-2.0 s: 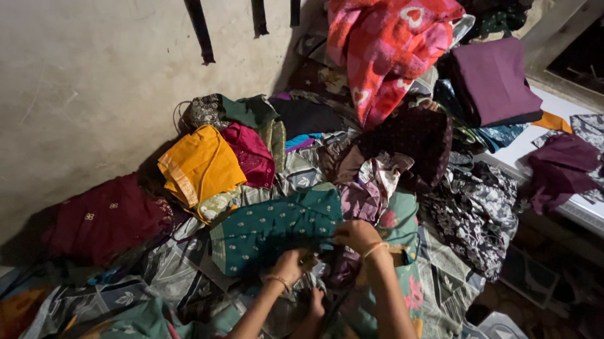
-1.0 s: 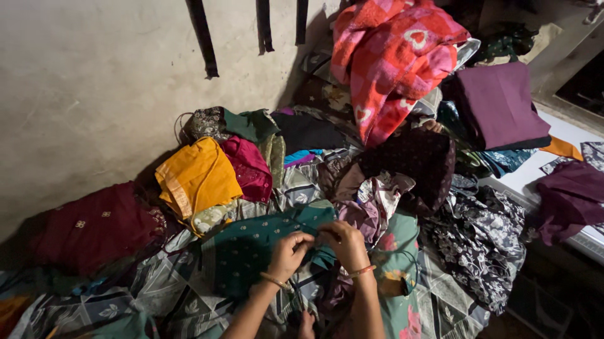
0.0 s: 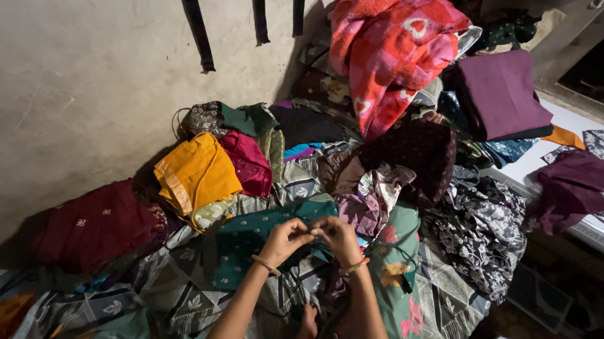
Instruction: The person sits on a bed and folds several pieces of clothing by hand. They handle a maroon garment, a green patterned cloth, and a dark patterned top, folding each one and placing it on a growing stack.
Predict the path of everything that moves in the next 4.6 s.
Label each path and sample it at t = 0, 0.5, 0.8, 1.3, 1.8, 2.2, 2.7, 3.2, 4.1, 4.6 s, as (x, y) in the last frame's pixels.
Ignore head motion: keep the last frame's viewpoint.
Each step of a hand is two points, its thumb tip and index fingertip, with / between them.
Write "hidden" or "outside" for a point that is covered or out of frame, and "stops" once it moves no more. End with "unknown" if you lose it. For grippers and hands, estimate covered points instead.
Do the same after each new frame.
teal blouse with small motifs: (264, 240) (263, 244) (262, 243) (262, 243) (263, 243) (263, 244) (264, 244) (264, 242) (276, 243) (285, 243)
left hand: (312, 237)/(306, 235) (308, 238)/(309, 229) (307, 234)/(306, 231) (303, 226)/(303, 227) (309, 231)/(311, 230) (310, 232)/(312, 231) (307, 229)/(307, 230) (296, 230)/(296, 233) (289, 288)/(283, 260) (277, 215)/(281, 204)
right hand: (315, 232)/(318, 227) (317, 227)/(314, 230) (312, 231)/(311, 227) (309, 239)/(315, 236) (311, 240)/(322, 232) (312, 244)/(324, 231) (319, 238)/(328, 231) (330, 234)/(340, 232) (417, 222)/(406, 212) (361, 213)/(352, 204)

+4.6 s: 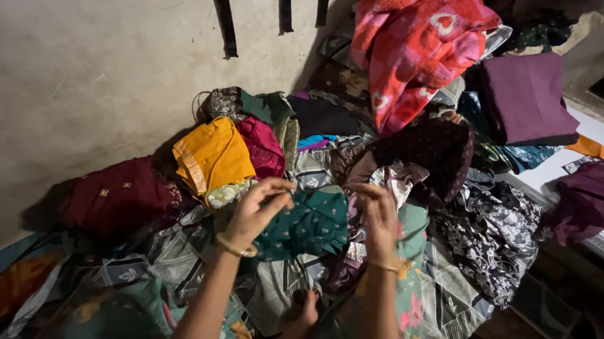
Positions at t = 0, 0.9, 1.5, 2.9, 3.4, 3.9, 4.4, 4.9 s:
teal blouse with small motifs: (293, 226) (281, 231) (285, 226) (265, 237) (281, 238) (281, 239) (272, 241) (266, 240)
left hand: (287, 198)/(291, 188) (232, 231)/(212, 228) (237, 221)/(224, 224) (296, 244)/(293, 220) (301, 211)/(295, 184) (306, 213)/(306, 197) (304, 240)/(311, 223) (307, 249)/(311, 230)
right hand: (370, 203)/(362, 193) (332, 218)/(345, 220) (336, 207)/(347, 206) (325, 229)/(318, 220) (321, 215)/(328, 207) (328, 219)/(326, 213) (332, 213)/(339, 213) (330, 223)/(338, 216)

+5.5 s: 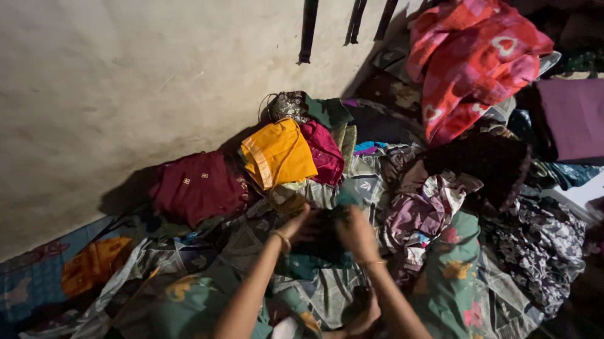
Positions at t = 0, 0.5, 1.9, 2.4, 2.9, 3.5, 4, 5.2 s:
teal blouse with small motifs: (321, 237) (308, 237) (312, 235) (312, 223) (286, 202) (327, 236) (328, 235) (272, 146)
yellow blouse: (277, 154) (277, 154) (277, 154) (277, 154) (277, 154) (277, 154) (277, 154) (299, 174)
left hand: (317, 223)/(314, 208) (304, 219)/(298, 207) (299, 230)/(287, 227) (291, 215)/(288, 209) (289, 214)/(276, 211) (338, 252)/(337, 238) (343, 282)/(343, 258) (265, 192)/(265, 191)
right hand: (341, 223)/(347, 210) (315, 228)/(318, 216) (312, 262)/(312, 242) (353, 220)/(334, 217) (327, 227)/(313, 216) (347, 244)/(338, 246) (346, 244)/(342, 243) (294, 133)/(303, 124)

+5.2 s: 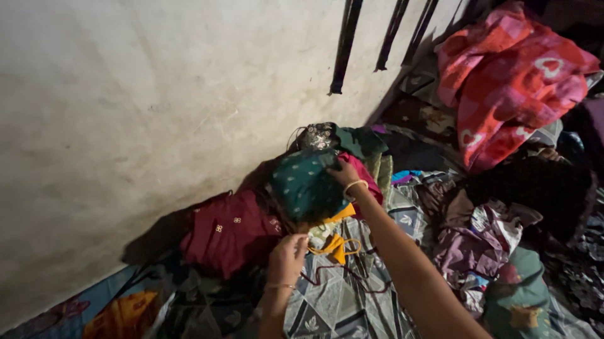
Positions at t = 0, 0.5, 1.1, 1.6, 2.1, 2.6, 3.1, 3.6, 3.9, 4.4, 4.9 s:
teal blouse with small motifs: (308, 186) (303, 188) (303, 200) (322, 157) (302, 199) stops
yellow blouse: (338, 216) (334, 214) (332, 233) (339, 200) (332, 228) (337, 231) stops
dark patterned blouse with green lining: (338, 140) (338, 140) (338, 140) (338, 140) (338, 140) (338, 140) (346, 149) (429, 146) (433, 177) (435, 179) (510, 200)
magenta satin blouse: (363, 177) (363, 177) (363, 177) (363, 177) (363, 177) (363, 177) (363, 177) (423, 179) (434, 208) (448, 207) (404, 193)
plain maroon garment: hidden hidden hidden hidden hidden hidden hidden (343, 145) (343, 145) (343, 145) (441, 213)
left hand: (305, 239)/(304, 236) (310, 241)/(309, 238) (310, 244)/(308, 241) (309, 245)/(307, 245) (310, 254)/(311, 246) (315, 238)/(308, 220) (326, 238)/(316, 209) (321, 242)/(316, 211) (320, 245)/(317, 212) (308, 236)/(315, 215) (312, 235)/(316, 214)
right hand: (325, 168)/(333, 158) (323, 174)/(340, 164) (318, 191)/(319, 177) (344, 151)/(342, 152) (315, 191)/(321, 191) (341, 172)/(365, 152) (360, 169)/(361, 165) (507, 140)/(509, 130) (473, 201)/(489, 186) (382, 184)/(391, 179) (553, 203)/(557, 197)

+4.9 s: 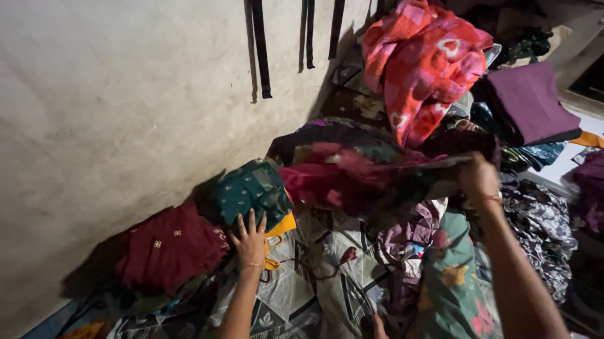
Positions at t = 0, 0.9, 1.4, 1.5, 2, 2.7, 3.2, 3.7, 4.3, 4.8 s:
dark patterned blouse with green lining: (439, 171) (453, 191) (415, 192) (415, 192) (415, 192) (415, 192) (415, 192) (415, 192) (411, 213) (353, 211)
magenta satin blouse: (340, 181) (404, 228) (422, 226) (422, 226) (422, 226) (431, 229) (507, 211) stops
plain maroon garment: (377, 193) (483, 258) stops
olive-gold blouse: (316, 188) (316, 188) (316, 188) (316, 188) (327, 185) (318, 252) (353, 251) (366, 250) (414, 256) (414, 256)
left hand: (263, 235)/(264, 214) (298, 236)/(287, 203) (325, 168)/(329, 151) (328, 160)/(336, 145) (316, 180)/(327, 170) (321, 276)/(312, 255) (334, 256)/(311, 248) (318, 252)/(304, 246) (382, 240)/(381, 221) (322, 220)/(329, 224)
right hand: (467, 168)/(470, 162) (408, 181)/(401, 172) (389, 219)/(382, 208) (399, 216)/(393, 203) (401, 216)/(395, 202) (372, 235)/(366, 225) (373, 227)/(371, 215) (380, 220)/(378, 211) (383, 227)/(376, 215) (386, 222)/(395, 194)

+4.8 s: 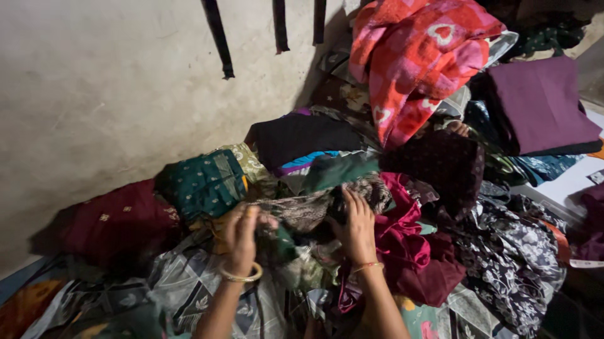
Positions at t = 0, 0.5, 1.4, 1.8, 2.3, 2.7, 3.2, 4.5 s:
dark patterned blouse with green lining: (316, 202) (261, 245) (255, 224) (278, 239) (319, 239) (328, 245) (275, 228) (291, 239)
left hand: (250, 210)/(261, 215) (215, 254)/(194, 232) (187, 210)/(200, 199) (271, 239)/(278, 229) (315, 258)/(313, 261) (326, 266)/(327, 268) (234, 220)/(237, 212) (246, 229)/(251, 223)
right hand: (333, 218)/(343, 191) (322, 215)/(324, 209) (345, 213)/(340, 204) (306, 235)/(298, 231) (311, 229)/(301, 228) (305, 211)/(294, 214) (319, 213)/(317, 222) (327, 213)/(317, 202)

